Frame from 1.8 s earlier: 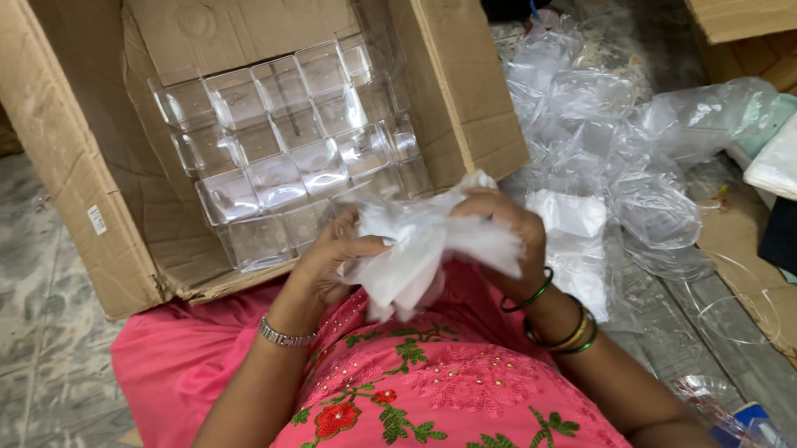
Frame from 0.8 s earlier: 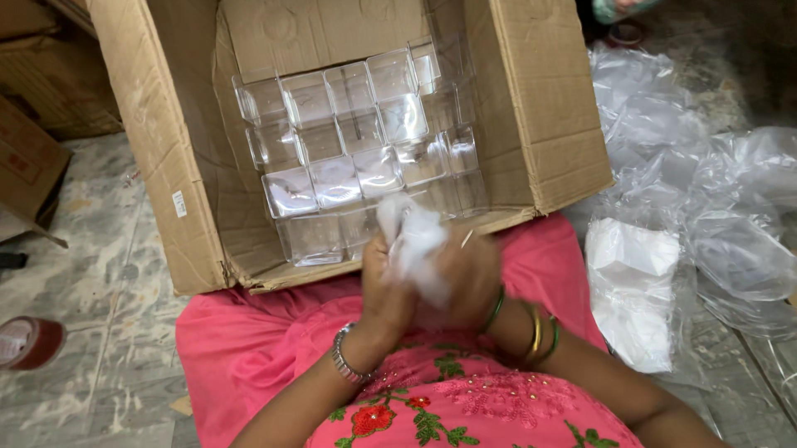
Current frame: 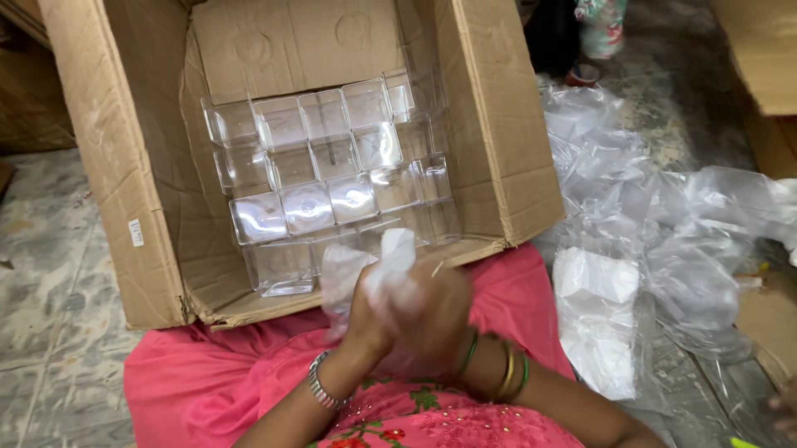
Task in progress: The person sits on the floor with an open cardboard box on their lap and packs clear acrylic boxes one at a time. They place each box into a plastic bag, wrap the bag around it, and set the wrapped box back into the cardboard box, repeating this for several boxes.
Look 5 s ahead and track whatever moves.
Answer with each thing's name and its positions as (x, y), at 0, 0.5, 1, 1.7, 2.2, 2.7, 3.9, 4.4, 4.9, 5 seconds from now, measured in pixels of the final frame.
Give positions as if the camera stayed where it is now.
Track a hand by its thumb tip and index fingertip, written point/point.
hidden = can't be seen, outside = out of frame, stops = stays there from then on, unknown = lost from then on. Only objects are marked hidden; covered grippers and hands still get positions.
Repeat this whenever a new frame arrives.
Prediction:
bunch of thin plastic bags: (380, 284) (389, 308) (300, 346) (323, 310) (288, 328) (314, 322) (351, 340) (361, 319) (360, 308) (356, 304)
clear acrylic box: hidden hidden hidden hidden hidden hidden (384, 246) (384, 246) (391, 222) (394, 213)
clear plastic bag: hidden hidden hidden hidden hidden hidden (427, 281) (369, 221) (378, 200) (377, 198)
left hand: (405, 281)/(414, 272) (393, 282)/(382, 261) (322, 295)/(317, 273) (325, 285)/(305, 260) (305, 303)/(282, 272) (312, 274)/(285, 265) (342, 306)/(344, 281) (360, 241)/(348, 241) (368, 220)/(361, 226) (362, 210)/(365, 219)
right hand: (382, 299)/(394, 289) (397, 293)/(396, 279) (393, 333)/(364, 241) (331, 358)/(325, 275) (337, 373)/(330, 299) (368, 292)/(362, 278) (481, 248)/(472, 251) (406, 228)/(391, 218) (425, 220)/(406, 209) (434, 208)/(418, 189)

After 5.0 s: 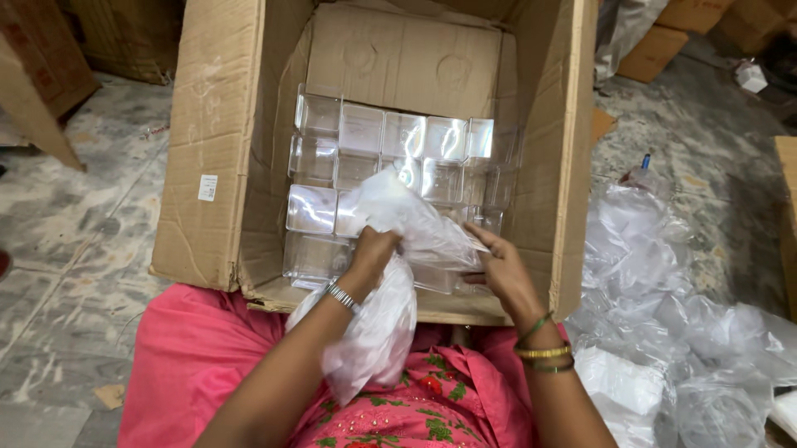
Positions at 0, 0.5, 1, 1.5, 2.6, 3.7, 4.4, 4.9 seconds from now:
bunch of thin plastic bags: (371, 317) (381, 366) (397, 347) (389, 326) (341, 371) (322, 324) (356, 349) (406, 362)
flat stack of white plastic bags: (619, 396) (619, 396) (619, 396) (604, 378) hidden outside stops
clear acrylic box: (442, 246) (512, 350) (637, 349) hidden hidden hidden hidden hidden
clear plastic bag: (426, 227) (502, 334) (637, 343) (706, 411) hidden hidden hidden hidden
clear acrylic box: hidden (372, 268) (372, 268) (372, 268) (372, 268) (372, 268) (433, 302) (539, 399)
clear plastic bag: hidden hidden hidden hidden (416, 320) (371, 274) (442, 328) (538, 407)
left hand: (407, 232)/(405, 241) (450, 283)/(440, 279) (440, 291)/(439, 268) (414, 248)/(410, 236) (357, 318)/(359, 311) (348, 256)/(342, 247) (386, 265)/(390, 262) (448, 302)/(433, 300)
right hand: (476, 253)/(466, 231) (481, 336)/(461, 311) (675, 362)/(661, 348) (592, 350)/(616, 358) (460, 282)/(451, 291) (391, 257)/(380, 247) (450, 290)/(434, 272) (556, 374)/(532, 341)

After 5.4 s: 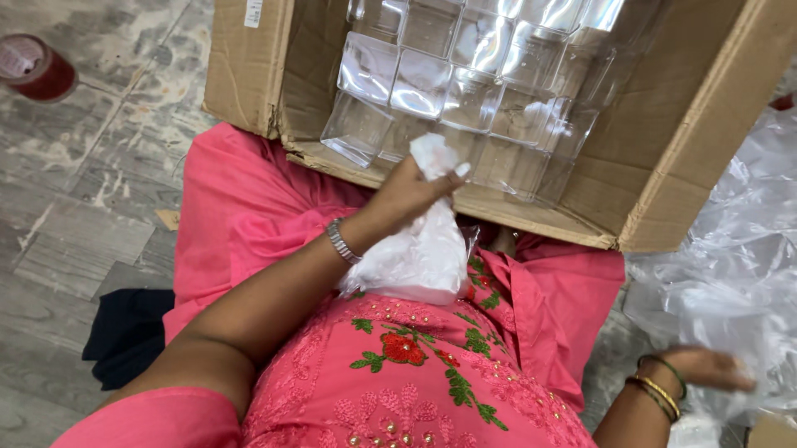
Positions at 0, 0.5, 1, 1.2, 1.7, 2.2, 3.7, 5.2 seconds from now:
bunch of thin plastic bags: (417, 243) (420, 221) (385, 205) (399, 223) (401, 219) (357, 188) (398, 231) (357, 211)
clear acrylic box: (458, 156) hidden hidden hidden hidden hidden (488, 170) hidden
clear plastic bag: hidden hidden hidden hidden hidden (422, 107) (481, 198) outside
left hand: (460, 175)/(452, 166) (453, 142)/(444, 129) (403, 141)/(397, 125) (429, 162)/(417, 144) (423, 160)/(417, 132) (379, 101)/(376, 97) (457, 123)/(455, 135) (406, 144)/(391, 122)
right hand: (740, 351)/(757, 364) (681, 206)/(696, 202) (486, 147)/(470, 143) (461, 155)/(465, 152) (492, 156)/(472, 170) (516, 82)/(525, 60) (528, 166)/(501, 145) outside

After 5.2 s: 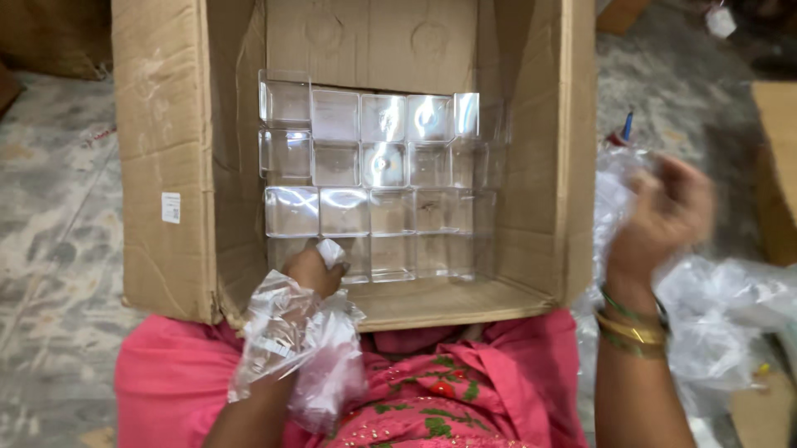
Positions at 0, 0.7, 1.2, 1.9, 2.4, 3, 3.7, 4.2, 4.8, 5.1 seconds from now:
bunch of thin plastic bags: (318, 348) (310, 337) (311, 330) (316, 346) (331, 347) (339, 350) (339, 346) (337, 352) stops
clear acrylic box: (466, 116) (467, 112) (458, 114) (394, 243) (387, 275) (397, 283) (399, 283) (395, 286) stops
left hand: (346, 267)/(325, 251) (348, 268)/(334, 271) (340, 241)/(330, 245) (339, 243)/(341, 252) (351, 255)/(377, 245) (374, 261)/(377, 260) (378, 259)/(382, 267) (369, 258)/(386, 252) (368, 268)/(385, 260) (370, 263)/(388, 247)
right hand: (645, 186)/(652, 176) (450, 127)/(500, 114) (441, 140)/(479, 115) (433, 248)/(435, 226) (415, 306)/(419, 256) (419, 303)/(417, 235) (420, 289)/(422, 225) (409, 304)/(410, 240) (411, 312)/(414, 246) (407, 314)/(410, 245)

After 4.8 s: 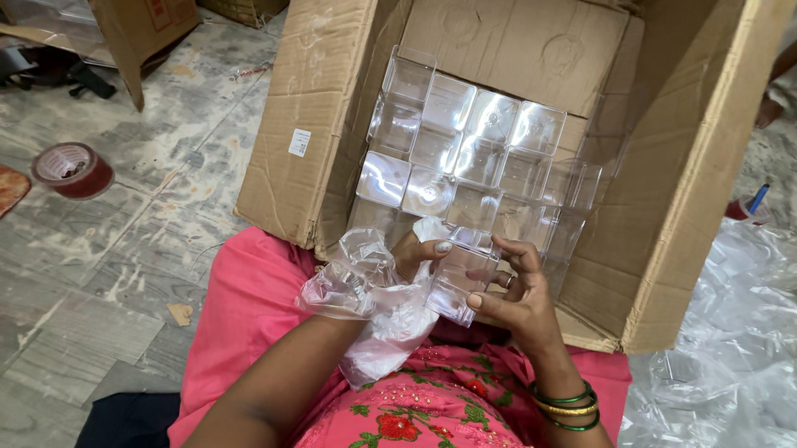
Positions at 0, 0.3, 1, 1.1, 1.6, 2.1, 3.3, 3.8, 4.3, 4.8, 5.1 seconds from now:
bunch of thin plastic bags: (389, 314) (390, 318) (390, 315) (389, 310) (364, 268) (392, 166) (365, 234) (400, 232) (457, 345) (439, 329) (443, 336)
clear acrylic box: (463, 279) (460, 275) (461, 262) (474, 227) (429, 242) (435, 255) stops
clear acrylic box: (538, 129) (538, 129) (538, 129) (538, 129) (538, 129) (539, 128) (524, 181) (527, 216) hidden hidden hidden
clear acrylic box: (410, 76) (410, 76) (410, 76) (410, 76) (410, 76) (411, 76) (395, 125) stops
left hand: (444, 248)/(459, 248) (445, 246)/(463, 237) (449, 235)/(453, 234) (446, 225)/(438, 233) (397, 189)/(384, 185) (405, 84)/(375, 79) (385, 175)/(370, 172) (426, 174)/(411, 145) (502, 286)/(544, 244) (497, 262)/(488, 235) (497, 267)/(487, 252)
right hand: (473, 301)/(493, 242) (468, 302)/(489, 241) (467, 283)/(479, 229) (466, 248)/(481, 209) (416, 245)/(447, 213) (520, 149)/(548, 140) (528, 214)/(560, 195) (516, 240)/(559, 217) (473, 239)/(458, 235) (539, 286)/(541, 272) (534, 289)/(533, 279)

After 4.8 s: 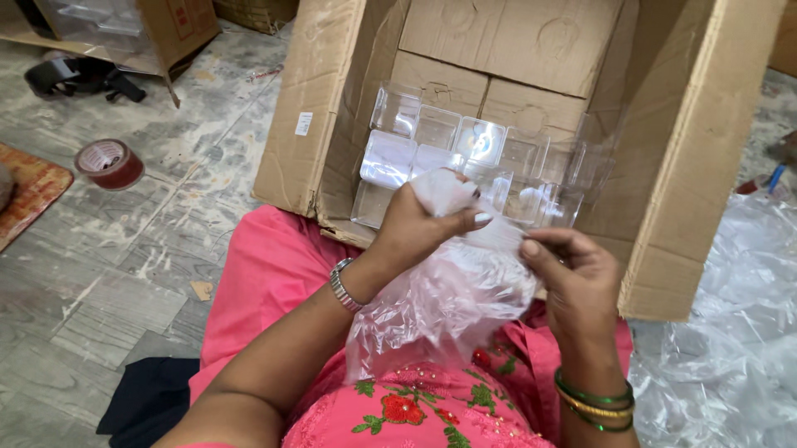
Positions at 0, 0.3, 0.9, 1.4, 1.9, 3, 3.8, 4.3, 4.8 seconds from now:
bunch of thin plastic bags: (430, 286) (434, 294) (400, 330) (409, 289) (410, 276) (429, 249) (400, 225) (428, 228) (445, 229)
clear acrylic box: (435, 232) (435, 232) (435, 232) (460, 238) (467, 218) (733, 299) hidden hidden hidden
clear plastic bag: (492, 261) (489, 270) (456, 301) (457, 198) (468, 195) (738, 292) hidden hidden hidden
left hand: (482, 221)/(474, 197) (483, 227)/(475, 214) (406, 256)/(413, 251) (433, 215)/(426, 217) (436, 192)/(438, 194) (463, 211)/(458, 172) (483, 232)/(489, 209) (472, 226)/(463, 216) (485, 239)/(471, 231)
right hand: (523, 243)/(527, 231) (521, 249)/(521, 241) (532, 313)/(532, 308) (489, 237)/(477, 220) (508, 220)/(510, 199) (778, 338)/(779, 319) (702, 301)/(713, 301) (525, 248)/(518, 243) (509, 275)/(523, 235)

